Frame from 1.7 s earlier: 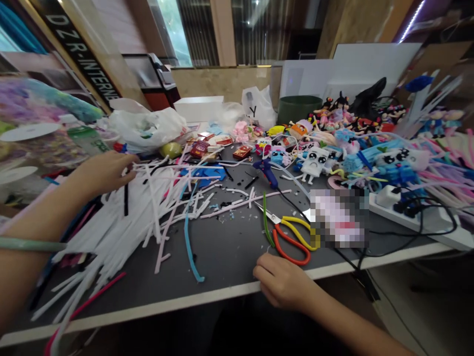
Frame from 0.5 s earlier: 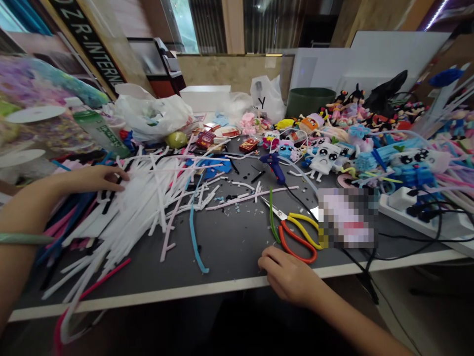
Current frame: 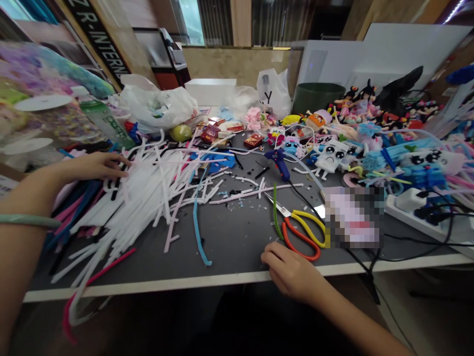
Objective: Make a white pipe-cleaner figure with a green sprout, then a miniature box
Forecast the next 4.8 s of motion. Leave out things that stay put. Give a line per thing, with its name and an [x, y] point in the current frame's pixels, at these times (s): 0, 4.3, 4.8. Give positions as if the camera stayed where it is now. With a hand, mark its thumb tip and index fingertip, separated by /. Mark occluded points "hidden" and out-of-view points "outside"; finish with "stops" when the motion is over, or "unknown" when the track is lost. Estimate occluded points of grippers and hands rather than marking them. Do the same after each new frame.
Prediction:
black pipe cleaner: [116, 186] [125, 169] [125, 169]

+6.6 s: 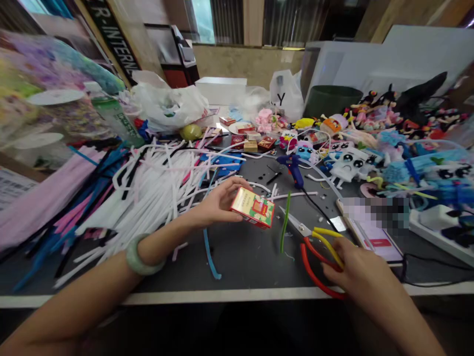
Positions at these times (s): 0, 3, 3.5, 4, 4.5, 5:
red and yellow cigarette box: [253, 208] [239, 210] [239, 209] [245, 211] [249, 214] [251, 214]
scissors with red and yellow handles: [309, 236] [286, 262] [288, 260] [299, 240] [310, 221] [310, 221]
green pipe cleaner: [285, 223] [274, 212] stops
left hand: [244, 223]/[248, 189] [235, 224]/[241, 188] [234, 225]/[240, 187] [241, 229]/[241, 188] [253, 245]/[242, 191] [253, 241]/[246, 187]
right hand: [326, 262]/[331, 254] [336, 271]/[276, 301] [329, 280]/[278, 298] unknown

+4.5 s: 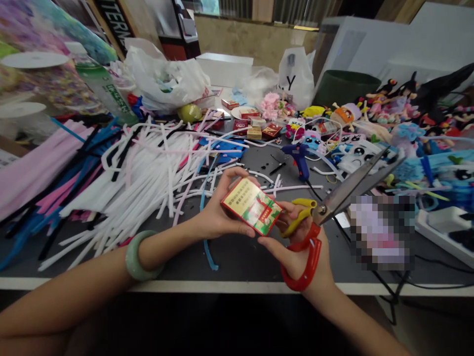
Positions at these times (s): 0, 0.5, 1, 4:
red and yellow cigarette box: [252, 206] [253, 205] [254, 201] [221, 176]
left hand: [254, 239]/[246, 179] [255, 235]/[250, 175] [256, 227]/[264, 175] [217, 204]/[240, 157]
right hand: [261, 239]/[284, 215] [261, 240]/[285, 217] [268, 228]/[286, 213] unknown

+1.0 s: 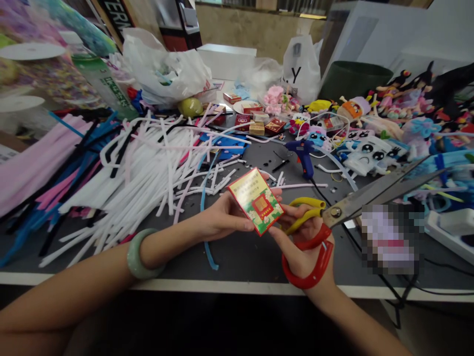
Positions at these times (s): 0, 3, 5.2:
red and yellow cigarette box: [256, 201] [221, 173] [218, 170]
left hand: [257, 228]/[266, 173] [216, 204]/[240, 154] [214, 195]/[240, 148]

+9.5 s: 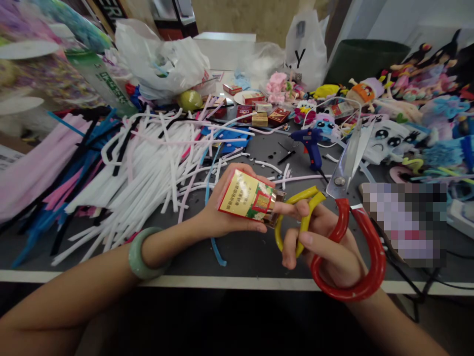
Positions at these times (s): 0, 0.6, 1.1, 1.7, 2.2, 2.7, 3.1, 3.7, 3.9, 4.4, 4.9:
red and yellow cigarette box: [250, 199] [248, 195] [244, 192] [237, 187] [236, 187] [238, 186] [236, 186] [235, 185] [234, 185] [234, 185] [240, 191]
scissors with red and yellow handles: [338, 192] [336, 192] [320, 203] [311, 205] [312, 204] [315, 205] [316, 207] [309, 205] [305, 205] [299, 208] [294, 212]
left hand: [266, 236]/[251, 183] [263, 233]/[254, 182] [257, 223]/[257, 182] [251, 214]/[255, 188] [251, 212]/[255, 184] [252, 213]/[253, 183] [253, 212]/[253, 183] [253, 207]/[250, 179] [253, 208]/[251, 178] [252, 210]/[255, 179] [254, 220]/[260, 185]
right hand: [295, 234]/[305, 221] [295, 233]/[303, 220] [296, 240]/[321, 211] [295, 237]/[321, 198] [298, 235]/[322, 197] [301, 230]/[328, 199] [301, 233]/[330, 198] [296, 232]/[322, 201] [296, 224]/[317, 201] [292, 224]/[309, 207] [284, 237]/[303, 213]

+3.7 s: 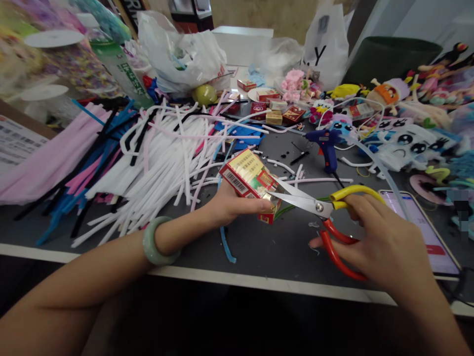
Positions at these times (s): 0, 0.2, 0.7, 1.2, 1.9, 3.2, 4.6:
red and yellow cigarette box: [251, 183] [250, 183] [250, 183] [256, 189] [258, 184] [259, 187] [261, 190]
scissors with red and yellow handles: [325, 209] [321, 208] [314, 211] [308, 214] [326, 209] [333, 206] [324, 210]
left hand: [270, 206]/[266, 178] [270, 208]/[266, 177] [269, 210]/[270, 178] [271, 220]/[276, 184] [281, 218]/[271, 169] [281, 228]/[266, 169] [282, 229]/[269, 170]
right hand: [310, 235]/[338, 205] [311, 227]/[334, 205] [306, 227]/[325, 210] [297, 239]/[317, 216] [307, 237]/[327, 218] [317, 229]/[341, 200] [315, 227]/[336, 207]

